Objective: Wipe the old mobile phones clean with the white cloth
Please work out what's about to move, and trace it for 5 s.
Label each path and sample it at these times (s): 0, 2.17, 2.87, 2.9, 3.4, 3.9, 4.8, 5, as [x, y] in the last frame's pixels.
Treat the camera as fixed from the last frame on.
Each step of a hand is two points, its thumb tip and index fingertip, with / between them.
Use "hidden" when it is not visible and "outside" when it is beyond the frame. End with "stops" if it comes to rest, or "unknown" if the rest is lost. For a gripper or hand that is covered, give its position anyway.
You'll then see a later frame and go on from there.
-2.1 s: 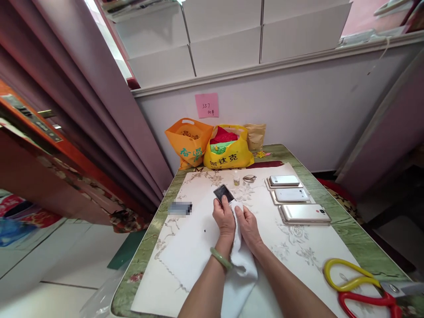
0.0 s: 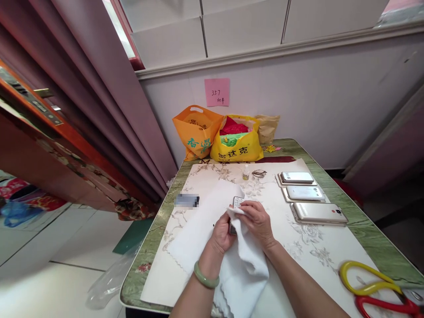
white cleaning cloth: [245, 261] [241, 261] [242, 254] [243, 254] [246, 258] [240, 261] [240, 273] [237, 273]
right hand: [238, 214]/[238, 208] [230, 229]/[222, 222] [229, 222]/[226, 204] [230, 219]/[228, 200] [226, 226]/[226, 205] [226, 220]/[230, 199] [230, 242]/[236, 215] [221, 260]/[222, 226]

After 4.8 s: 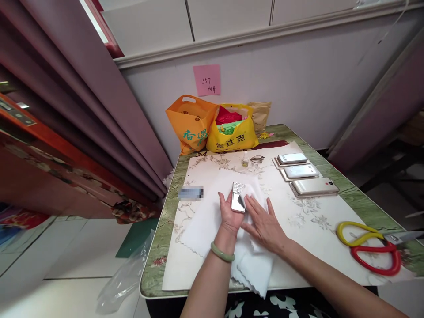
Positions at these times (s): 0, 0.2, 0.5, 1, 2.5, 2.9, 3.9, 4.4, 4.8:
white cleaning cloth: [255, 247] [253, 247] [253, 236] [253, 243] [254, 243] [256, 236] [255, 244] [246, 232] [253, 244]
left hand: [222, 191]/[236, 187] [223, 192]/[239, 193] [225, 190]/[237, 188] [224, 192]/[238, 192] [221, 194]/[229, 184] [220, 191]/[229, 183] [219, 197]/[224, 185] [222, 191]/[234, 185] [220, 194]/[229, 184]
right hand: [241, 223]/[243, 198] [236, 239]/[232, 209] [233, 205]/[232, 185] [234, 222]/[233, 198] [215, 202]/[214, 184] [213, 195]/[214, 181] [215, 208]/[214, 190] [225, 175]/[229, 166] [220, 204]/[219, 187]

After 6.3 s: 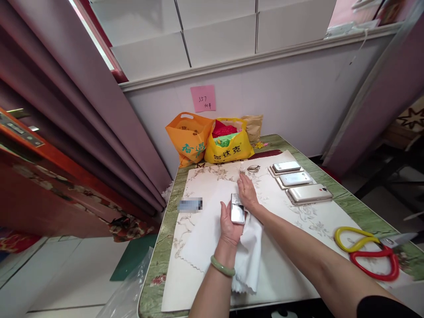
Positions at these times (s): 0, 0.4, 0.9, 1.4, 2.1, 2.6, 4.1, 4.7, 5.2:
silver keypad mobile phone: [237, 208] [233, 206] [235, 204] [241, 207] [249, 210] [245, 201] [240, 217] [247, 214] [242, 189]
white cleaning cloth: [249, 246] [254, 252] [257, 244] [259, 247] [261, 251] [260, 248] [261, 250] [260, 248] [260, 245]
right hand: [239, 181]/[239, 174] [244, 193]/[244, 195] [258, 188]/[254, 192] [251, 197]/[251, 204] [251, 195]/[249, 204] [251, 198]/[248, 209] [249, 200]/[251, 208] [253, 195]/[250, 204] [250, 197]/[250, 207]

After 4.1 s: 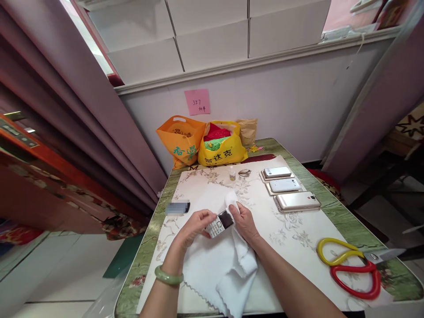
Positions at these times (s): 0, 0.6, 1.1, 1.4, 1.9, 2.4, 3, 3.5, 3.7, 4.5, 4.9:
silver keypad mobile phone: [220, 224] [229, 221] [227, 196] [232, 218] [227, 201] [224, 200] [223, 211] [226, 228] [226, 225] [227, 216] [220, 202]
white cleaning cloth: [238, 260] [237, 257] [238, 255] [240, 255] [236, 256] [236, 251] [238, 259] [237, 258] [236, 259] [234, 260] [233, 255]
left hand: [219, 220]/[218, 224] [231, 207]/[229, 219] [223, 189]/[226, 200] [232, 207]/[231, 219] [225, 194]/[226, 206] [220, 196]/[224, 201] [216, 211]/[214, 206] [227, 217]/[224, 225] [226, 213]/[223, 224] [225, 207]/[226, 214] [218, 198]/[219, 207]
right hand: [231, 207]/[234, 215] [236, 202]/[233, 211] [233, 204]/[233, 215] [236, 201]/[235, 211] [233, 204]/[233, 214] [236, 201]/[232, 209] [240, 199]/[236, 207] [232, 204]/[233, 212] [231, 204]/[233, 214] [238, 200]/[230, 207] [224, 209]/[227, 218]

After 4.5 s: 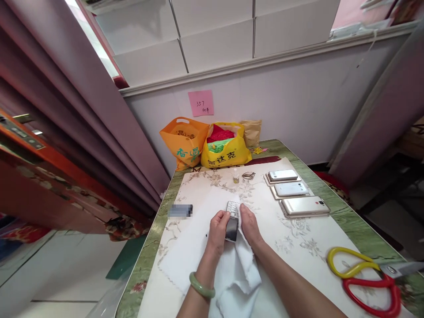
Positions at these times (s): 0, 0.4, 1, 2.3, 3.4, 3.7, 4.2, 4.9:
silver keypad mobile phone: [232, 221] [224, 205] [230, 203] [229, 227] [217, 221] [218, 227] [217, 221] [217, 222]
white cleaning cloth: [239, 268] [238, 263] [240, 265] [241, 270] [231, 277] [230, 273] [230, 279] [237, 278]
left hand: [230, 212]/[230, 219] [222, 201]/[224, 211] [225, 200]/[228, 211] [227, 216]/[232, 225] [213, 222]/[218, 219] [215, 221]/[218, 213] [203, 219]/[217, 216] [209, 221]/[215, 213]
right hand: [242, 204]/[234, 211] [229, 213]/[231, 222] [233, 211]/[231, 217] [237, 208]/[238, 214] [214, 249]/[208, 229] [213, 231]/[215, 208] [215, 260]/[212, 230] [241, 224]/[239, 215]

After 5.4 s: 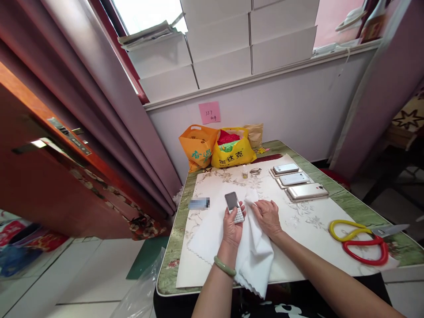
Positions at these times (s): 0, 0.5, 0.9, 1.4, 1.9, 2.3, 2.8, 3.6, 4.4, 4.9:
white cleaning cloth: [255, 246] [254, 246] [253, 246] [253, 245] [251, 242] [250, 244] [250, 239] [252, 242] [254, 245] [257, 240]
left hand: [235, 207]/[234, 202] [227, 204]/[234, 203] [228, 203]/[239, 206] [226, 206]/[233, 202] [228, 204]/[234, 201] [226, 204]/[234, 200] [228, 203]/[235, 198] [229, 201]/[236, 198] [235, 204]/[234, 200] [235, 202]/[236, 200]
right hand: [253, 205]/[252, 206] [245, 219]/[238, 210] [239, 225]/[230, 213] [246, 221]/[236, 212] [234, 220]/[230, 199] [243, 237]/[237, 212] [239, 214]/[236, 195] [239, 230]/[235, 206] [246, 195]/[247, 196] [249, 196]/[252, 202]

